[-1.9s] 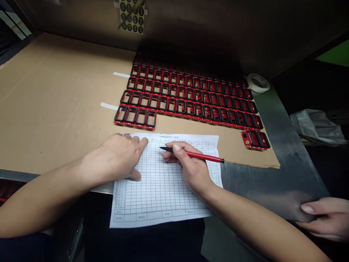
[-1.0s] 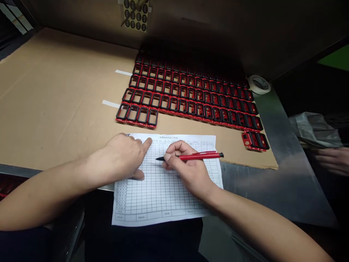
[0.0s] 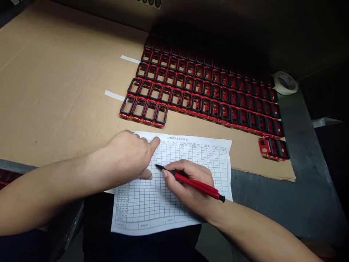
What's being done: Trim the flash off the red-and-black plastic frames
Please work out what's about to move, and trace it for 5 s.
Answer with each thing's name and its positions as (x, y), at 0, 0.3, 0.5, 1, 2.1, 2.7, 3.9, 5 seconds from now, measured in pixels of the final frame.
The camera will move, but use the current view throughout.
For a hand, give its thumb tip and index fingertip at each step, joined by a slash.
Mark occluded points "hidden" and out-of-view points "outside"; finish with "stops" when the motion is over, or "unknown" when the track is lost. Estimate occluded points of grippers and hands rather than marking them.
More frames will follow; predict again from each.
red and black pen: (190, 182) (189, 182) (187, 181) (197, 177) (223, 178) (224, 179) (225, 179) (218, 184)
white printed paper form: (172, 180) (172, 181) (171, 181) (171, 181) (165, 182) (165, 181) (167, 181) (168, 178)
left hand: (151, 175)/(149, 146) (150, 176)/(150, 146) (150, 175)/(149, 147) (147, 175)/(147, 148) (153, 169)/(148, 147) (154, 170)/(152, 149) (139, 155)/(156, 153) (153, 161)/(155, 151)
right hand: (166, 170)/(165, 172) (165, 169)/(165, 171) (165, 169)/(164, 172) (171, 166)/(172, 169) (191, 166)/(193, 167) (194, 165)/(196, 167) (191, 165)/(191, 168) (187, 170)/(188, 174)

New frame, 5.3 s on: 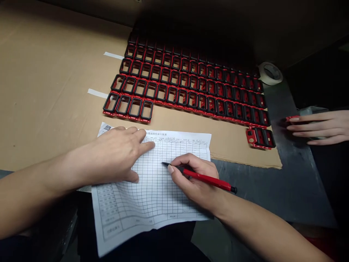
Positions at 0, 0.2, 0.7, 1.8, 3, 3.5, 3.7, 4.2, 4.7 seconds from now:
red and black pen: (199, 177) (199, 177) (197, 176) (214, 157) (240, 141) (230, 133) (211, 133) (236, 136) (261, 158)
left hand: (136, 174)/(147, 150) (133, 179)/(147, 150) (133, 182)/(148, 150) (126, 176)/(145, 146) (141, 169)/(151, 142) (141, 168)/(149, 144) stops
right hand: (171, 166)/(172, 168) (171, 166)/(172, 169) (170, 165)/(172, 168) (192, 144)/(189, 150) (220, 141)/(263, 111) (212, 135)/(211, 136) (203, 138)/(195, 140) (232, 136)/(245, 117) (251, 133)/(225, 136)

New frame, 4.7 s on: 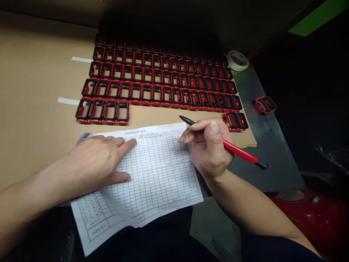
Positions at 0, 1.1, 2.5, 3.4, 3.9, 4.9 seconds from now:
red and black pen: (222, 142) (196, 150) (195, 160) (172, 167) (171, 164) (174, 175)
white printed paper form: (138, 175) (160, 167) (166, 164) stops
left hand: (125, 171)/(131, 144) (132, 180)/(136, 144) (135, 175)/(134, 143) (134, 168)/(133, 145) (136, 161)/(131, 142) (135, 162)/(132, 142)
right hand: (212, 120)/(193, 127) (178, 164)/(190, 131) (162, 147)/(163, 152) (147, 159)/(150, 162) (147, 157)/(149, 159) (149, 168)/(147, 170)

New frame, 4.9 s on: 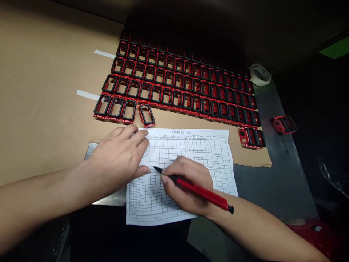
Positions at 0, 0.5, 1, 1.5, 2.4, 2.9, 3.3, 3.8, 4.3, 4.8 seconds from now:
red and black pen: (193, 188) (194, 226) (198, 223) (202, 214) (267, 182) (202, 177) (199, 176) stops
right hand: (165, 176)/(163, 178) (162, 207)/(158, 203) (163, 206)/(159, 203) (167, 197)/(162, 198) (230, 157)/(222, 160) (175, 164)/(178, 168) (174, 164)/(175, 168) stops

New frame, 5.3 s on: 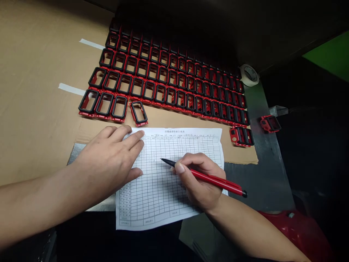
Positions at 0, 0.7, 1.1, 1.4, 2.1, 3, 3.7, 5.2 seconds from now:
red and black pen: (204, 177) (193, 172) (182, 190) (173, 235) (180, 189) (176, 183) (177, 183) (181, 185)
left hand: (137, 165)/(138, 146) (137, 166)/(138, 147) (138, 167)/(139, 145) (136, 168)/(138, 147) (137, 168)/(138, 146) (136, 170)/(135, 145) (135, 169)/(136, 146) (143, 166)/(150, 140)
right hand: (175, 164)/(176, 164) (168, 160)/(168, 166) (155, 177)/(157, 182) (146, 207)/(147, 215) (153, 175)/(154, 178) (152, 170)/(151, 172) (154, 171)/(153, 174) (152, 171)/(153, 176)

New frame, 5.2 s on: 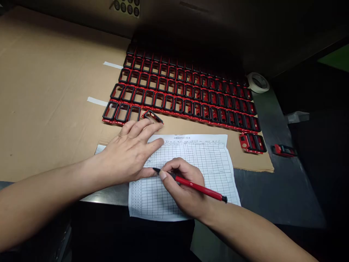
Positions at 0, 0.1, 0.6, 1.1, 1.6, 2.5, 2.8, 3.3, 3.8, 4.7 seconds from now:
red and black pen: (190, 184) (191, 188) (194, 185) (195, 183) (189, 175) (191, 170) (191, 170) (190, 172) (190, 173) (192, 180)
white printed paper form: (182, 175) (183, 177) (183, 177) (183, 177) (189, 180) (186, 173) stops
left hand: (154, 167)/(161, 144) (157, 164)/(168, 137) (152, 162)/(154, 131) (158, 155)/(157, 126) (157, 138)/(153, 123) (152, 125)/(150, 120) (152, 126)/(153, 117) (157, 121)/(147, 120) (146, 120)/(145, 119) (147, 168)/(149, 158)
right hand: (163, 171)/(164, 175) (164, 169)/(165, 173) (168, 166)/(162, 169) (172, 163)/(165, 164) (173, 161)/(170, 148) (176, 158)/(175, 146) (177, 158)/(175, 146) (173, 160)/(174, 148) (173, 159)/(173, 147) (170, 163)/(172, 148)

